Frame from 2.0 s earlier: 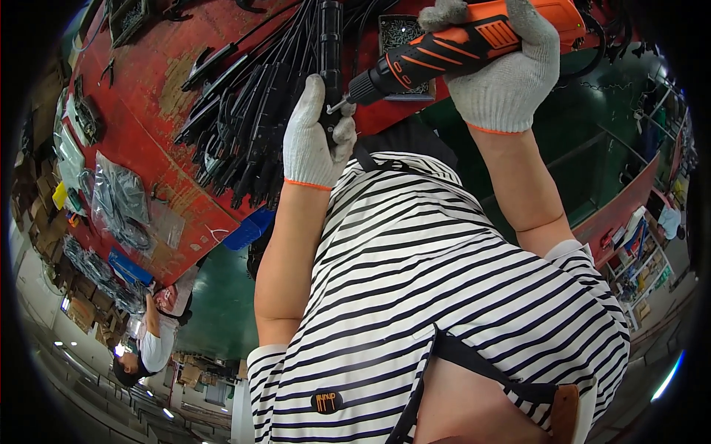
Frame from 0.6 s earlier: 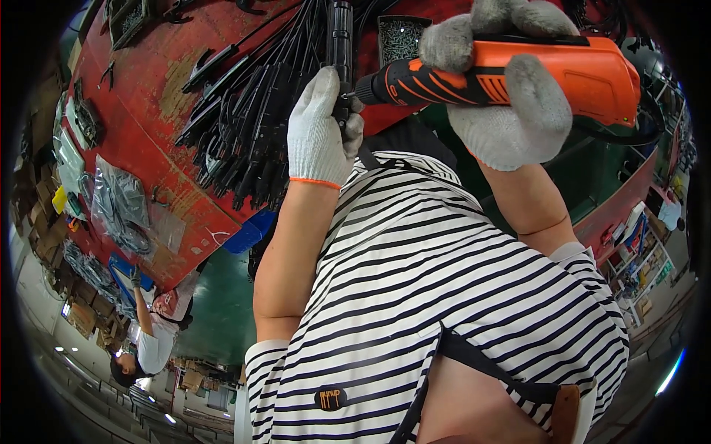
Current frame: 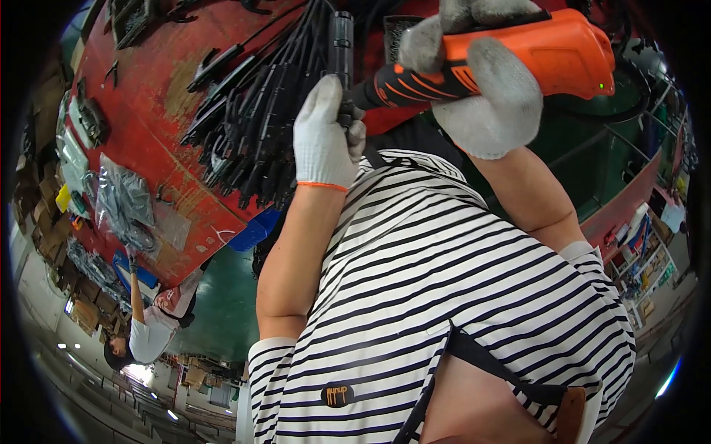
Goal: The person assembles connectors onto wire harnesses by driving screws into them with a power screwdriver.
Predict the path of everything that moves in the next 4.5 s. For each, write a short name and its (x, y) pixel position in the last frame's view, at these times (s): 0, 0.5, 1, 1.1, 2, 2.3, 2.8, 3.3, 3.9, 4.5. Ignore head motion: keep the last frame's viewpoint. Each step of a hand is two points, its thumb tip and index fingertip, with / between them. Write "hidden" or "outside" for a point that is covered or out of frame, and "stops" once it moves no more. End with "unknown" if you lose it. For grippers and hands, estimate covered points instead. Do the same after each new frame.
orange power screwdriver: (489, 64) (490, 23) (475, 45) (474, 48) (482, 64) (423, 42) (309, 44) (319, 52) (353, 49) (455, 14)
black clamp connector with cable: (342, 72) (208, 70) (211, 62) stops
black clamp connector with cable: hidden hidden outside outside (229, 7) (222, 55) (277, 92) (283, 104) (317, 95) (315, 73)
left hand: (328, 79)/(342, 83) (221, 110)/(211, 96) (237, 22)/(223, 12) (249, 9)/(226, 2) (223, 21)/(218, 12) (221, 80)/(208, 84) (299, 128)/(293, 116) (272, 112)/(297, 120) (298, 100)/(334, 95) (290, 93)/(324, 116)
right hand: (513, 80)/(485, 4) (547, 36)/outside (504, 37)/(507, 10) (501, 40)/(503, 14) (494, 49)/(499, 29) (409, 27)/(395, 6) (285, 33)/(276, 37) (298, 51)/(276, 50) (320, 36)/(302, 35) outside

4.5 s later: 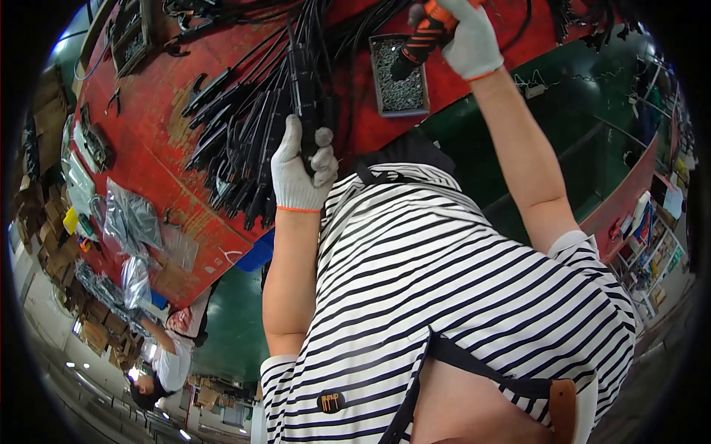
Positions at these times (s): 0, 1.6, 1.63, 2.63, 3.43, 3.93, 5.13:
orange power screwdriver: (431, 28) (439, 40) (442, 39) (457, 58) (432, 59) (430, 57) (401, 72)
black clamp connector with cable: (303, 100) (308, 99) (308, 98) (318, 89) (317, 88) (315, 89) (313, 94)
left hand: (283, 118)/(317, 138) (289, 119)/(317, 109) (289, 119)/(316, 108) (293, 100)/(336, 118) (295, 98)/(338, 118) (293, 99)/(335, 118) (306, 104)/(320, 109)
right hand: outside (427, 29)/(441, 18) (428, 28)/(443, 17) (526, 43)/outside (498, 31)/outside (470, 4)/outside (380, 87)/(399, 26)

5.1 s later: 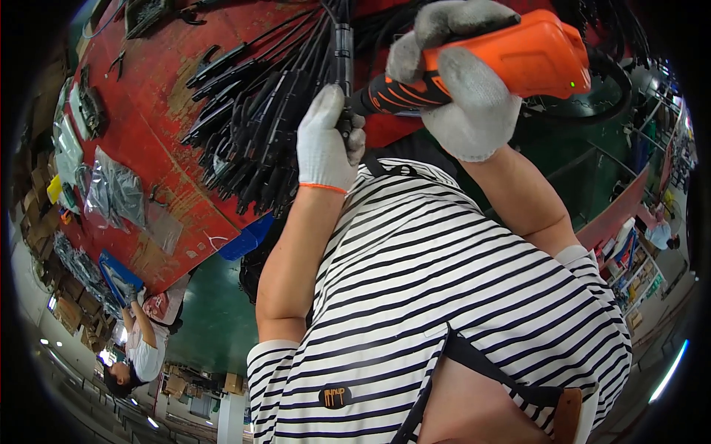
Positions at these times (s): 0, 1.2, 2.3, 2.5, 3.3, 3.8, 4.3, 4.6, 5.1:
orange power screwdriver: (472, 69) (469, 67) (334, 38) (350, 42) (349, 53) (366, 55) (489, 33) (476, 54) (463, 51)
black clamp connector with cable: (342, 78) (218, 61) stops
black clamp connector with cable: hidden (217, 10) (299, 91) (310, 84) (314, 97) (332, 99) (322, 79) (331, 78) (331, 80)
left hand: (331, 87)/(344, 95) (202, 21)/(199, 7) (312, 133)/(311, 135) (309, 124)/(282, 98) (336, 121)/(291, 99) (305, 98)/(339, 95) (300, 98)/(335, 123) (304, 102)/(338, 123) (307, 103)/(337, 124)
right hand: (453, 77)/(475, 28) (477, 60)/(489, 47) (307, 19)/(298, 32) (313, 12)/(309, 25) (311, 33)/(321, 38) (325, 39)/(329, 37) (494, 9)/outside (468, 41)/(476, 33) (450, 41)/(456, 35)

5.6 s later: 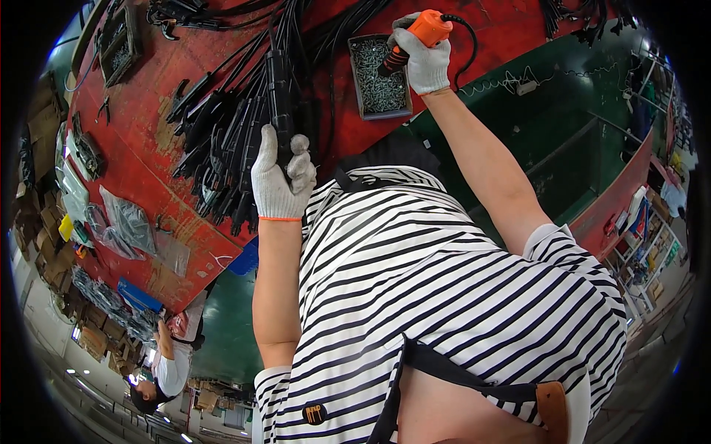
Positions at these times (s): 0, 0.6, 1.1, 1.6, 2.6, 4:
orange power screwdriver: (414, 41) (457, 39) (439, 56) (402, 61) (414, 86) (372, 36)
black clamp connector with cable: (281, 102) (284, 102) (292, 92) (295, 90) (302, 91) (187, 98)
left hand: (259, 127)/(295, 143) (261, 122)/(295, 136) (270, 110)/(302, 117) (271, 108)/(315, 127) (283, 108)/(302, 106) (187, 78)/(180, 73)
right hand: (397, 34)/(404, 22) (450, 25)/(457, 5) (499, 13)/outside (455, 6)/outside (440, 63)/(436, 7) (395, 21)/outside

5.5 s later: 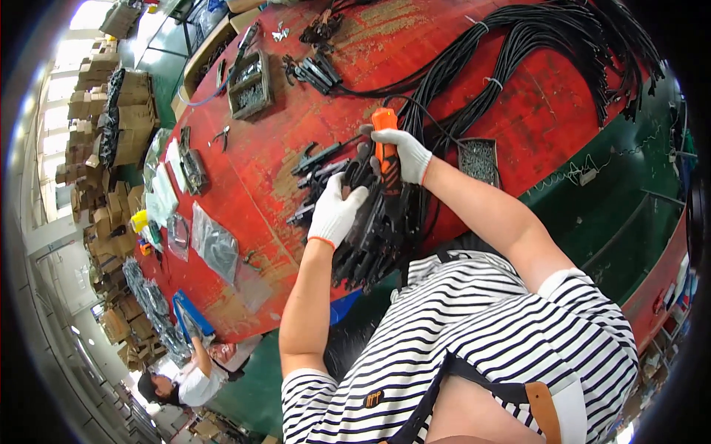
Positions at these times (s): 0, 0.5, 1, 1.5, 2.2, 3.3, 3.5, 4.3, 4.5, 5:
orange power screwdriver: (388, 150) (415, 164) (439, 168) (452, 169) (502, 143) (503, 149) (503, 149) (548, 163) (532, 183) (510, 179)
black clamp connector with cable: (355, 178) (388, 195) (405, 193) (426, 197) (419, 185) (416, 190) (417, 189) (424, 179) stops
left hand: (361, 191)/(348, 181) (365, 212)/(398, 207) (408, 220)/(397, 210) (406, 205)/(431, 208) (401, 200)/(425, 211) (402, 203)/(421, 206) (403, 203)/(421, 206) (405, 192)/(431, 210) (410, 190)/(431, 201) (414, 190)/(432, 197)
right hand: (374, 137)/(364, 132) (407, 160)/(390, 154) (425, 165)/(402, 148) (436, 158)/(414, 148) (491, 130)/(487, 122) (492, 139)/(500, 130) (491, 140)/(498, 131) (585, 146)/(580, 124) (562, 166)/(560, 136) (529, 161)/(527, 130)

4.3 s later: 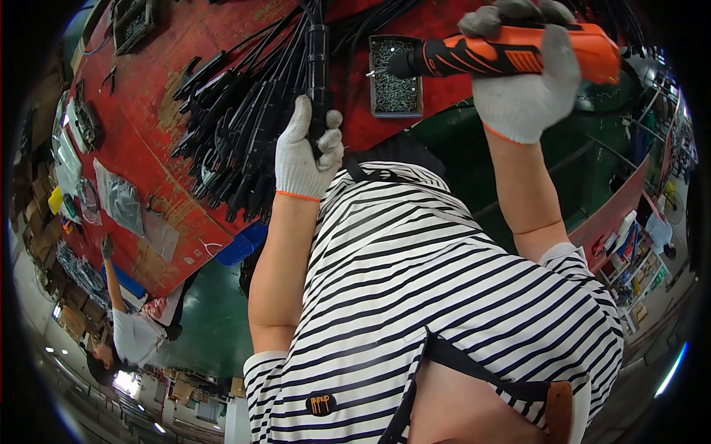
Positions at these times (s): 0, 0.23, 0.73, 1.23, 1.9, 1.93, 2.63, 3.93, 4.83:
orange power screwdriver: (505, 55) (484, 66) (438, 50) (431, 49) (440, 64) (441, 65) (435, 68) (413, 44) (376, 36)
black clamp connector with cable: (318, 80) (314, 81) (314, 79) (311, 79) (312, 83) (313, 83) (315, 83) (183, 65) (183, 65)
left hand: (290, 98)/(326, 118) (295, 94)/(326, 106) (300, 94)/(327, 101) (299, 92)/(324, 99) (304, 91)/(323, 100) (304, 92)/(323, 100) (308, 90)/(324, 96) (190, 50)/(182, 40) (157, 59)/(153, 64)
right hand: (572, 48)/(566, 17) (554, 45)/(546, 2) (484, 17)/outside (458, 25)/outside (437, 38)/outside (432, 36)/outside (387, 53)/outside (429, 36)/(436, 6) (358, 22)/(358, 12)

